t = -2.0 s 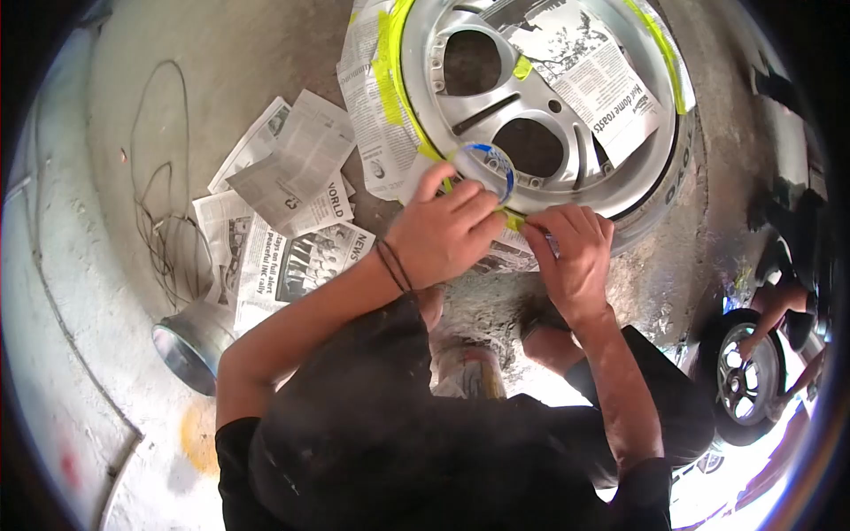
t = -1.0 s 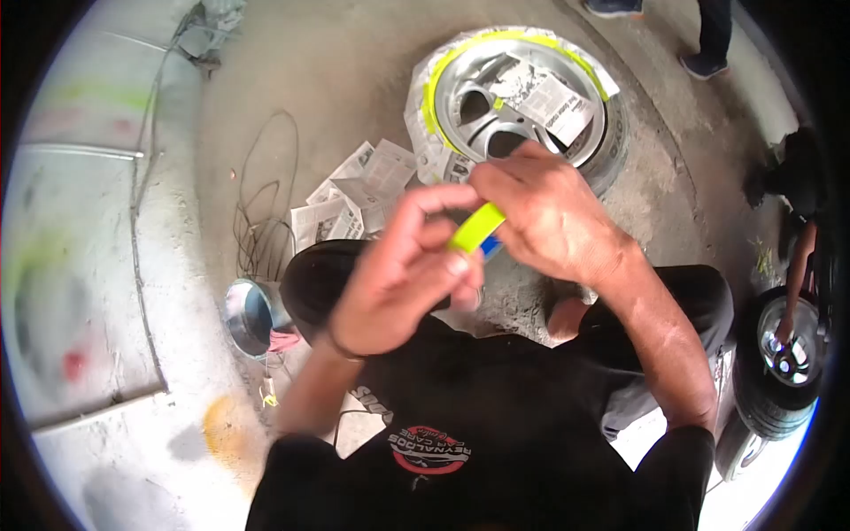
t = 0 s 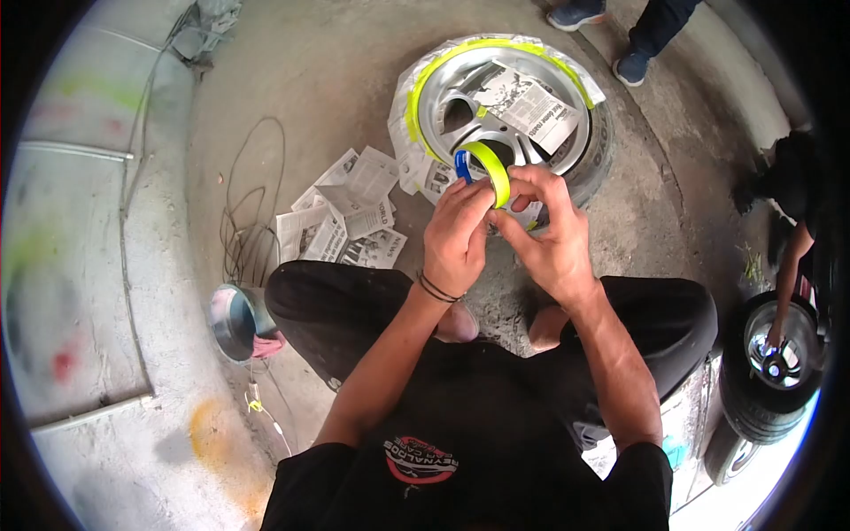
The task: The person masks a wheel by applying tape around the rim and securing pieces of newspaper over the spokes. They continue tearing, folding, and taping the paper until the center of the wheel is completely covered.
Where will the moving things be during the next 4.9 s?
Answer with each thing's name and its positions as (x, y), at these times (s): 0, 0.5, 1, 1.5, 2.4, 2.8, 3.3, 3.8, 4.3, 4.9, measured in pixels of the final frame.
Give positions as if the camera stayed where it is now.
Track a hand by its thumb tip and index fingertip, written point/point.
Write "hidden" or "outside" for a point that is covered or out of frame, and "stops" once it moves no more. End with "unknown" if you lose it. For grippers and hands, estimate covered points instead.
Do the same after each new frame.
roll of neon yellow masking tape: (482, 174) (465, 252) (462, 255) (460, 179) (440, 142) (430, 164) (417, 159) (424, 132) stops
left hand: (480, 214)/(492, 185) (469, 292)/(479, 254) (473, 293)/(480, 250) (464, 215)/(489, 178) (444, 162)/(457, 141) (431, 178)/(447, 164) (417, 174)/(429, 160) (422, 139)/(435, 129) (451, 136)/(442, 146) (450, 158)/(439, 161)
right hand: (498, 218)/(516, 171) (483, 285)/(488, 254) (481, 280)/(485, 246) (480, 201)/(487, 185) (452, 151)/(457, 142) (454, 155)/(457, 159) (461, 150)/(470, 154) (461, 124)/(468, 123) (483, 135)/(479, 149) (474, 173)/(485, 177)

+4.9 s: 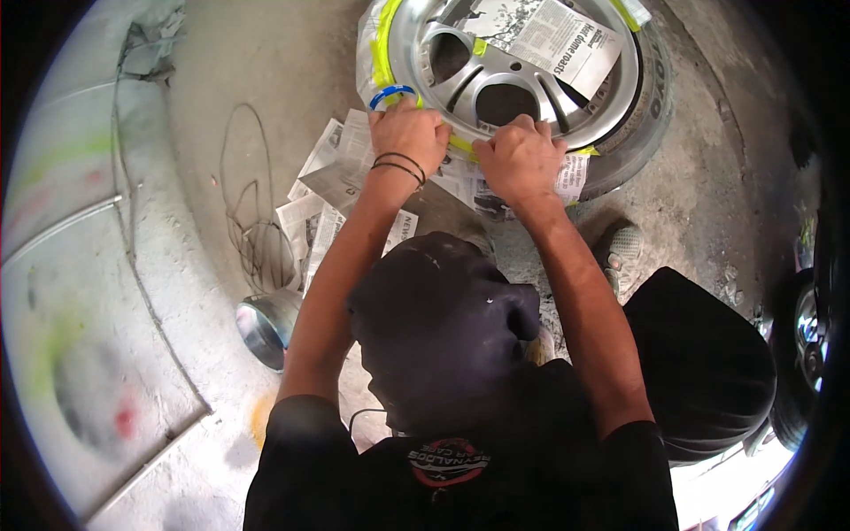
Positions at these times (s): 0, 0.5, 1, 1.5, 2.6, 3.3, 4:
roll of neon yellow masking tape: (394, 102) (373, 106) (405, 117) (388, 114) (432, 205) (362, 100) (223, 335)
silver wheel with masked tire: (513, 69) (513, 69) (513, 69) (513, 69) (504, 67) (506, 33) (518, 29)
left hand: (446, 126)/(432, 131) (429, 132)/(415, 126) (423, 167)/(437, 142) (405, 158)/(415, 128) (451, 173)/(427, 176) (381, 68)/(380, 78) (264, 342)/(280, 312)
right hand: (484, 144)/(500, 145) (485, 151)/(518, 140) (466, 184)/(461, 151) (497, 190)/(496, 162) (530, 107)/(560, 100) (485, 67)/(528, 63) (665, 44)/(635, 22)

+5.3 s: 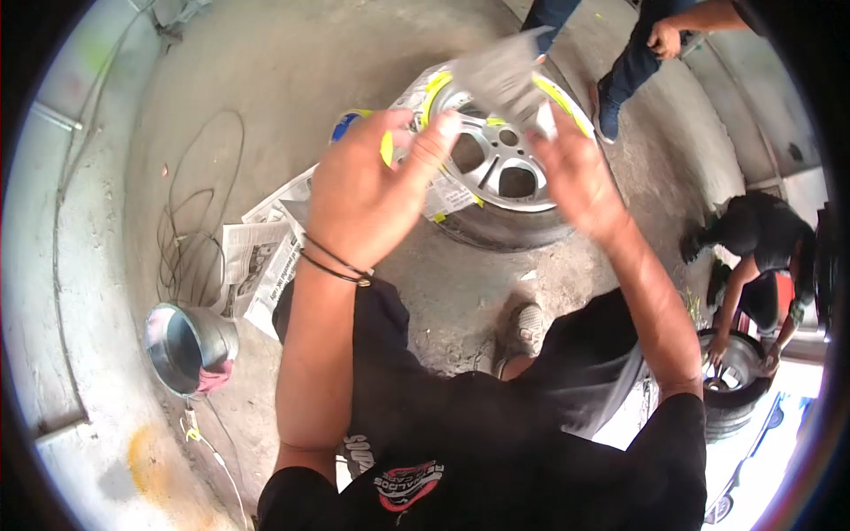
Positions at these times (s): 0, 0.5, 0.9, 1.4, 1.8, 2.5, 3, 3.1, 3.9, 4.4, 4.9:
roll of neon yellow masking tape: (361, 134) (350, 385) (396, 357) (370, 116) (367, 107) (460, 164) (459, 169) (446, 183) (508, 350) (472, 335) (509, 346)
newspaper sheet with 'Heat dome roasts' headline: (502, 80) (454, 413) (492, 401) (479, 362) (486, 341) (498, 357) (499, 348) (494, 350) (518, 372) (511, 357) (511, 362)
left hand: (457, 133)/(411, 123) (424, 411)/(366, 322) (425, 401)/(412, 376) (423, 107)/(391, 99) (422, 103)/(386, 102) (457, 187)/(467, 182) (457, 201)/(470, 196) (449, 211)/(464, 201) (525, 421)/(538, 348) (474, 380)/(448, 285) (541, 423)/(547, 356)
right hand: (530, 140)/(525, 115) (517, 432)/(502, 424) (552, 418)/(534, 410) (528, 408)/(524, 381) (545, 394)/(544, 370) (547, 412)/(534, 377) (544, 394)/(537, 365) (542, 395)/(537, 366) (533, 396)/(564, 352) (568, 373)/(597, 332) (591, 380)/(619, 356)

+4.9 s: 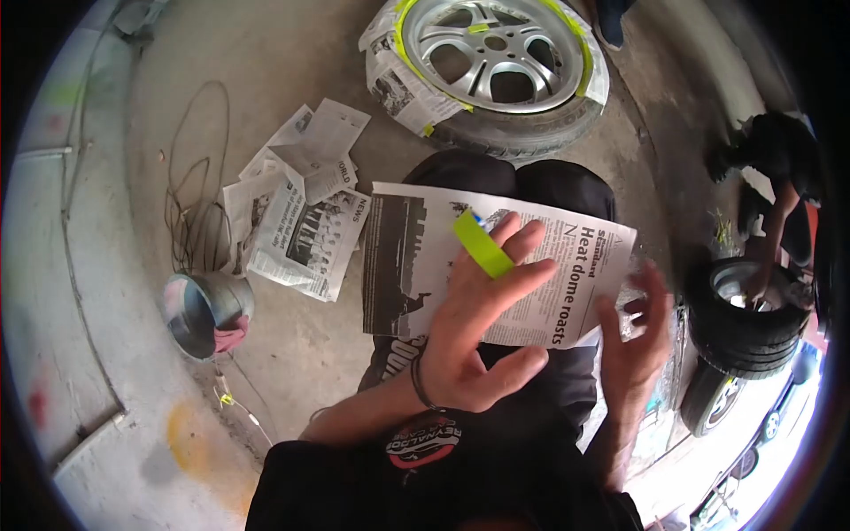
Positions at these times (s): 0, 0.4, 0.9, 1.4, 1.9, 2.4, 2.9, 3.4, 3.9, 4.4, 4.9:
roll of neon yellow masking tape: (483, 244) (541, 226) (562, 230) (557, 238) (545, 188) (584, 188) (572, 184) (554, 189) (559, 191) (560, 337) (683, 243)
left hand: (537, 350)/(538, 256) (486, 274)/(469, 194) (529, 222)/(560, 171) (513, 208)/(556, 184) (532, 226)/(527, 187) (562, 224)/(552, 211) (554, 225)/(546, 200) (522, 224)/(520, 201) (518, 232)/(499, 192) (490, 319)/(486, 307) (384, 177)/(376, 188)
right hand: (611, 297)/(643, 267) (530, 275)/(539, 251) (572, 288)/(556, 255) (551, 275)/(534, 271) (536, 246)/(539, 209) (571, 248)/(575, 203) (565, 239)/(569, 195) (539, 243)/(541, 201) (538, 237)/(543, 190) (571, 404)/(583, 381) (665, 228)/(674, 251)

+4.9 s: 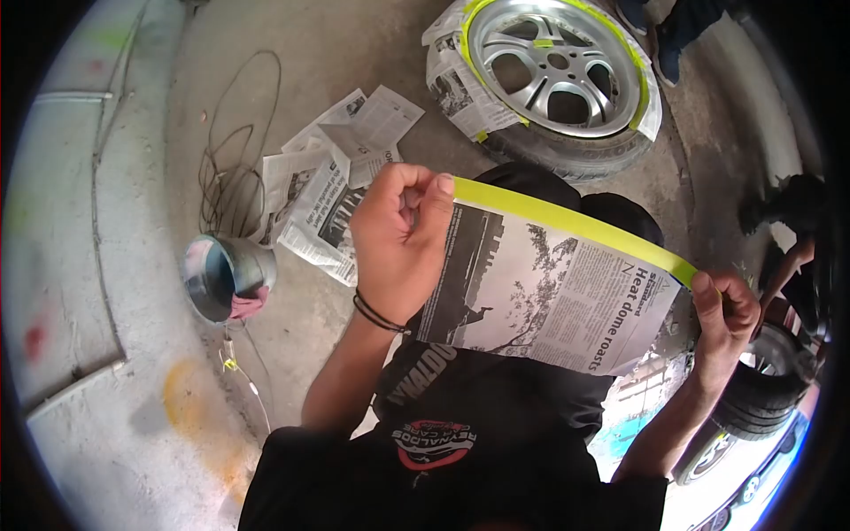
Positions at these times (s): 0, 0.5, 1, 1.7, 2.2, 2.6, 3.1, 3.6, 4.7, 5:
roll of neon yellow masking tape: (711, 295) (705, 291) (690, 282) (738, 300) (723, 295) (712, 277) (758, 360) hidden (578, 35) (570, 34)
newspaper sheet with 'Heat dome roasts' headline: (547, 289) (547, 289) (562, 293) (585, 300) (581, 296) (586, 295) (632, 355) (806, 338) (529, 173) (506, 207)
left hand: (447, 180)/(436, 188) (462, 190)/(450, 193) (529, 183)/(519, 150) (589, 231)/(605, 178) (585, 227)/(603, 177) (585, 225)/(601, 178) (716, 323)/(711, 302) unknown
right hand: (697, 278)/(701, 301) (682, 271)/(688, 294) (672, 275)/(680, 288) (714, 300)/(723, 308) (700, 286)/(711, 293) (685, 268)/(700, 279) (731, 346)/(739, 349) unknown

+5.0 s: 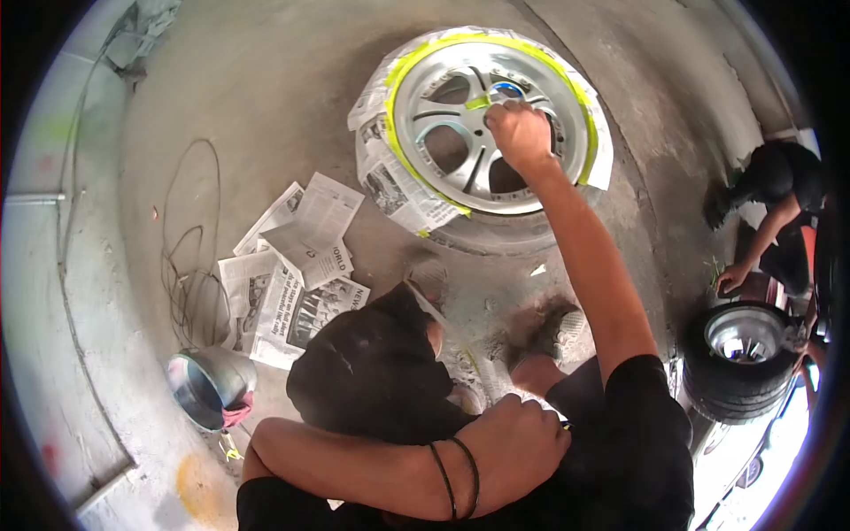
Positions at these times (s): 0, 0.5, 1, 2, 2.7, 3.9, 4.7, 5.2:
roll of neon yellow masking tape: (505, 97) (492, 108) (481, 117) stops
newspaper sheet with 'Heat dome roasts' headline: (452, 339) (440, 313) (482, 344) (542, 398) (589, 376) (571, 377) (624, 346) (625, 320)
small blade wrapped in yellow tape: (477, 102) (458, 104) (710, 221) (768, 294) (728, 293) hidden hidden hidden
left hand: (530, 455)/(539, 437) (530, 421)/(525, 409) (546, 442)/(553, 415) (539, 413)/(542, 381) (581, 391)/(597, 367) (586, 208)/(587, 187) (580, 189)/(579, 179) (605, 138)/(607, 160)
right hand: (492, 123)/(494, 117) (465, 110)/(461, 103) (708, 218)/(705, 214) (767, 293)/(764, 293) (748, 284)/(737, 284) (558, 428)/(559, 425) (596, 404)/(596, 399) (602, 383)/(602, 378)

